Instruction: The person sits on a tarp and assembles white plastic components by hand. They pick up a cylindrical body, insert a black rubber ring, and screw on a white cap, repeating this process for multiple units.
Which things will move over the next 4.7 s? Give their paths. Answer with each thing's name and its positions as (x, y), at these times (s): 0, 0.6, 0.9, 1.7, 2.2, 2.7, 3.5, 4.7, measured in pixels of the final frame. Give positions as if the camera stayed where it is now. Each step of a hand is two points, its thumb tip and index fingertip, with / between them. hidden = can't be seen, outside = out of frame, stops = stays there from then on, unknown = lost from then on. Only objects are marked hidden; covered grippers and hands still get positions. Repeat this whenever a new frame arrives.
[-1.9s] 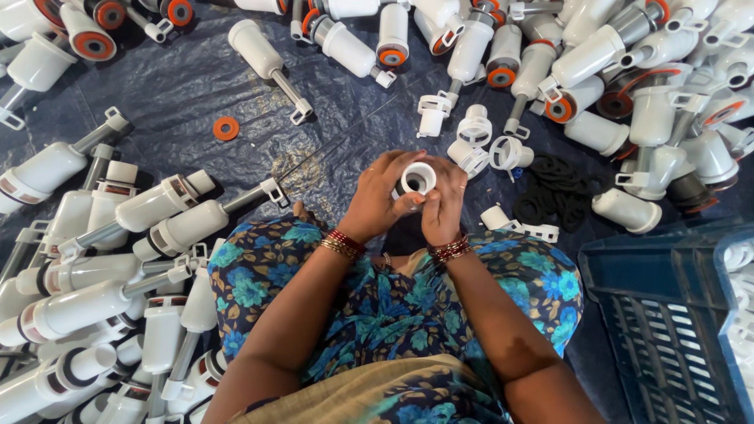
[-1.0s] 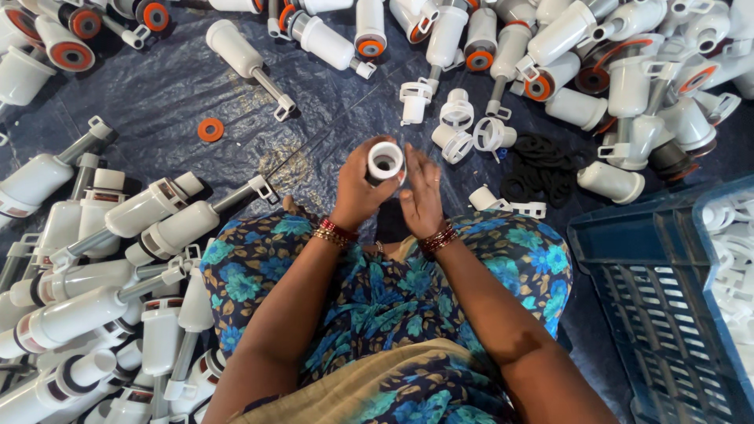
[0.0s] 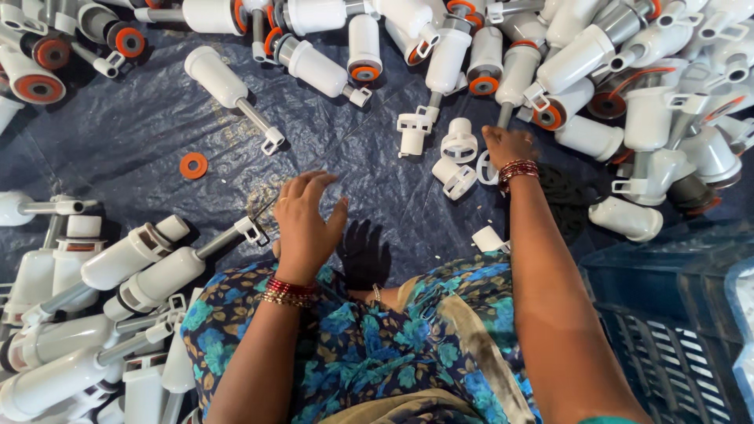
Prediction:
white valve body with grey rod and orange seal: (516, 74) (508, 117) (389, 326) (381, 299) (353, 265) (368, 268) (362, 269) (360, 291)
white slotted cap: (454, 177) (454, 177) (454, 177) (454, 177) (470, 180) (451, 220) (420, 255) (417, 272)
left hand: (343, 199)/(334, 177) (347, 196)/(334, 178) (378, 235)/(372, 188) (364, 208)/(357, 208) (375, 209)/(375, 202) (375, 221)/(377, 204) (404, 245)/(403, 226) (416, 259)/(412, 233)
right hand: (481, 128)/(487, 131) (594, 131)/(605, 126) (545, 211)/(536, 200) (488, 177)/(478, 183) (465, 179)/(494, 170) (463, 214)/(445, 206) (451, 236)/(438, 232) (425, 254)/(423, 235)

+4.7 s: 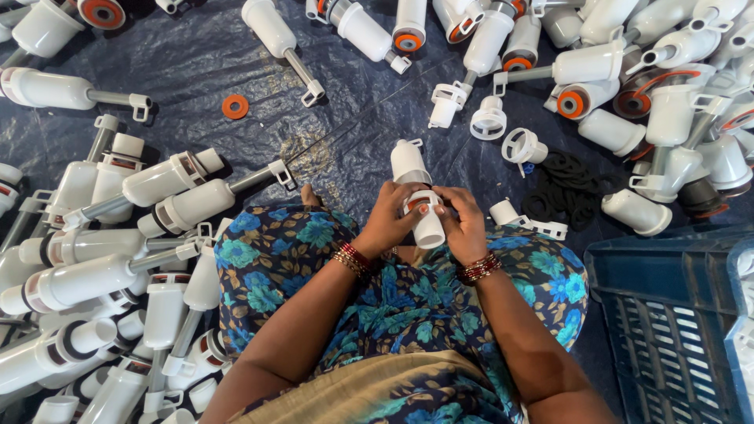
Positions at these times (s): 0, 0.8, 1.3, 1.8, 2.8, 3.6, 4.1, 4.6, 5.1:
white valve body with grey rod and orange seal: (409, 166) (406, 165) (410, 164) (411, 166) (410, 168) (418, 161) (416, 163) (413, 160) (407, 144)
white slotted cap: (425, 219) (421, 214) (422, 220) (421, 221) (422, 233) (426, 215) (425, 218) (420, 215) (420, 194)
left hand: (425, 210)/(423, 187) (415, 201)/(414, 186) (424, 208)/(423, 188) (420, 204)/(417, 192) (422, 218)/(423, 200) (420, 201)/(420, 183) (434, 244)/(426, 190) (432, 240)/(418, 191) (429, 199)/(405, 167)
right hand: (435, 204)/(435, 188) (434, 206)/(438, 189) (433, 208)/(432, 194) (432, 204)/(432, 193) (420, 216)/(429, 202) (436, 204)/(442, 190) (433, 206)/(437, 193) (428, 209)/(427, 196) (427, 209)/(429, 170)

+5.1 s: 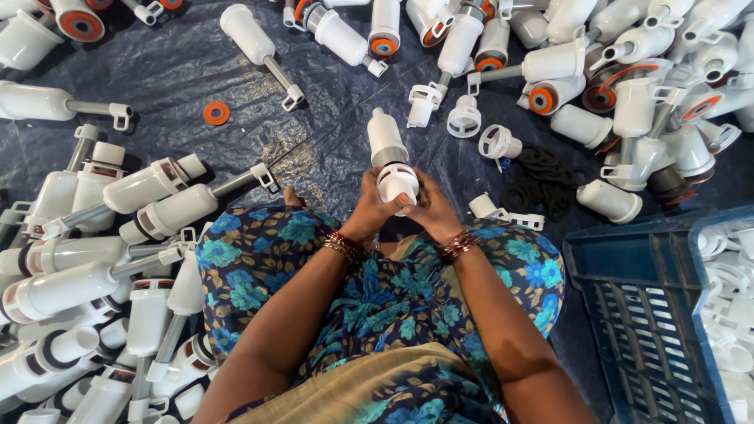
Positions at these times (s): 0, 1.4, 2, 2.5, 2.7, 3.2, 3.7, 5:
white valve body with grey rod and orange seal: (386, 143) (408, 156) (421, 181) (379, 179) (383, 186) (386, 195) (378, 193) (373, 195)
white slotted cap: (398, 187) (401, 195) (358, 173) (334, 163) (340, 165) stops
left hand: (410, 194)/(386, 165) (416, 223)/(395, 165) (306, 151)/(370, 156) (341, 153)/(347, 141) (351, 155)/(354, 145) (356, 167)/(364, 151) (353, 164)/(351, 154) (358, 177)/(349, 147)
right hand: (408, 203)/(410, 167) (406, 219)/(417, 178) (421, 204)/(438, 160) (376, 202)/(381, 154) (379, 207)/(387, 159) (374, 220)/(377, 176) (362, 219)/(373, 167) (356, 229)/(364, 172)

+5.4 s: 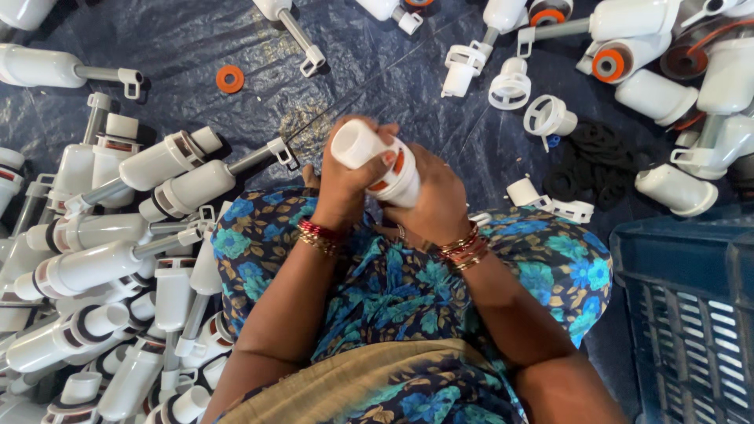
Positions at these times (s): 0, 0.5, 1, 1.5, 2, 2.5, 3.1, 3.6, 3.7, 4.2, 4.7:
white valve body with grey rod and orange seal: (399, 183) (408, 170) (400, 215) (399, 208) (396, 185) (401, 212) (397, 195) (411, 245) (409, 214) (412, 175) (419, 170)
white slotted cap: (368, 153) (364, 160) (371, 195) (370, 187) (365, 173) (368, 206) (368, 185) (377, 266) (388, 228) (409, 171) (419, 166)
left hand: (387, 162)/(374, 131) (386, 168)/(369, 127) (387, 207)/(385, 181) (393, 199)/(386, 175) (391, 170)/(378, 152) (402, 219)/(395, 193) (396, 180)/(381, 161) (426, 263)/(413, 246) (438, 232)/(426, 204) (445, 191)/(429, 151) (445, 190)/(429, 152)
right hand: (380, 213)/(394, 154) (392, 186)/(410, 134) (381, 235)/(374, 164) (382, 230)/(378, 161) (366, 194)/(392, 151) (379, 232)/(381, 174) (365, 210)/(394, 161) (388, 257)/(386, 199) (395, 230)/(387, 178) (541, 180)/(557, 190) (608, 162)/(618, 172)

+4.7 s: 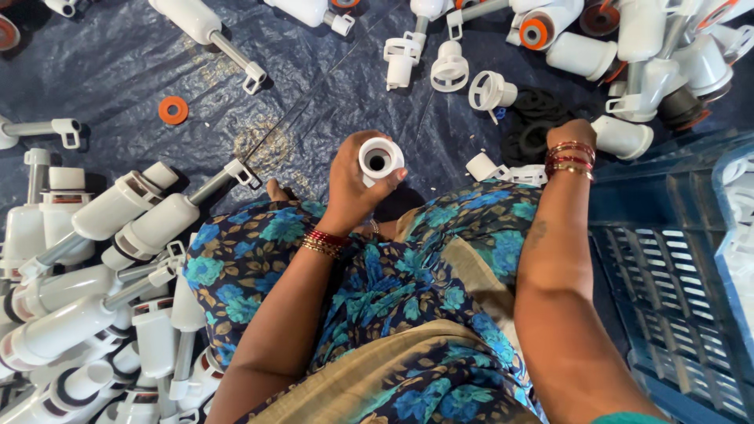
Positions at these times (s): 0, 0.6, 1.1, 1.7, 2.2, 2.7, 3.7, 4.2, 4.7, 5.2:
white valve body with grey rod and orange seal: (381, 163) (398, 169) (397, 170) (383, 162) (67, 193) (26, 271) stops
white slotted cap: (378, 158) (398, 163) (397, 163) (385, 151) (141, 170) (94, 259) stops
black rubber ring: hidden (400, 160) (397, 164) (383, 160) (103, 169) (85, 261) stops
white valve body with grey rod and orange seal: (641, 32) (641, 32) (641, 32) (641, 32) (641, 32) (639, 31) (398, 143) (363, 132) (344, 130) (376, 125)
white slotted cap: (491, 92) (491, 92) (491, 92) (491, 92) (491, 92) (491, 92) (491, 92) (491, 92) (488, 88) (418, 153)
left hand: (404, 174)/(382, 142) (393, 170)/(389, 135) (379, 163)/(389, 131) (404, 176)/(374, 123) (251, 146)/(168, 157) (332, 139)/(281, 101) (369, 168)/(334, 117) (356, 154)/(328, 138) (356, 147)/(346, 133) (380, 148)/(384, 140)
right hand: (553, 122)/(563, 130) (419, 147)/(412, 135) (411, 165)/(399, 136) (416, 165)/(391, 128) (531, 66)/(567, 50) (605, 84)/(665, 76) (446, 150)/(445, 130) (479, 115)/(501, 77) (492, 92)/(489, 84) (429, 150)/(427, 134)

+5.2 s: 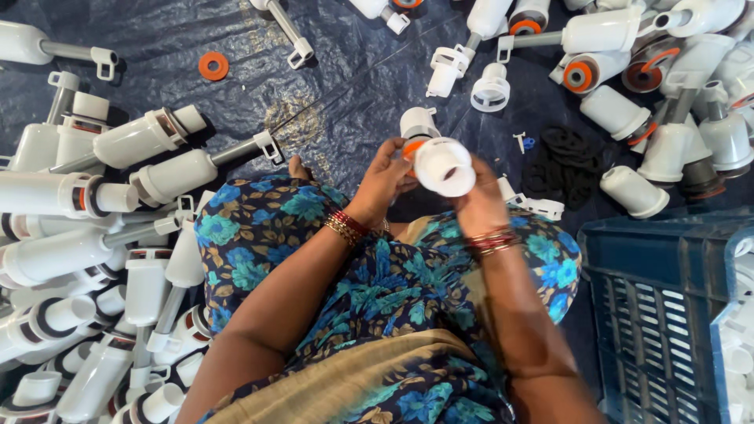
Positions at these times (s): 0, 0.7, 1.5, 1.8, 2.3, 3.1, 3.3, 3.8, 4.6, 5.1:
white valve body with grey rod and orange seal: (417, 130) (417, 133) (419, 133) (422, 131) (419, 135) (423, 134) (423, 137) (425, 135) (422, 149) (423, 151)
white slotted cap: (445, 166) (429, 178) (421, 185) (424, 179) (419, 192) (417, 198) (418, 205) (417, 193) (419, 224) (416, 223)
left hand: (412, 152)/(415, 146) (417, 170)/(415, 151) (415, 172)/(413, 154) (415, 169)/(409, 150) (416, 179)/(414, 159) (410, 184)/(414, 165) (414, 192)/(417, 175) (421, 185)/(414, 164) (418, 211)/(419, 196) (417, 211)/(412, 189)
right hand: (456, 165)/(458, 150) (446, 171)/(442, 157) (435, 176)/(437, 163) (442, 172)/(442, 160) (430, 180)/(433, 167) (419, 190)/(429, 170) (416, 194)/(426, 173) (431, 189)/(438, 170) (419, 216)/(425, 194) (422, 214)/(429, 191)

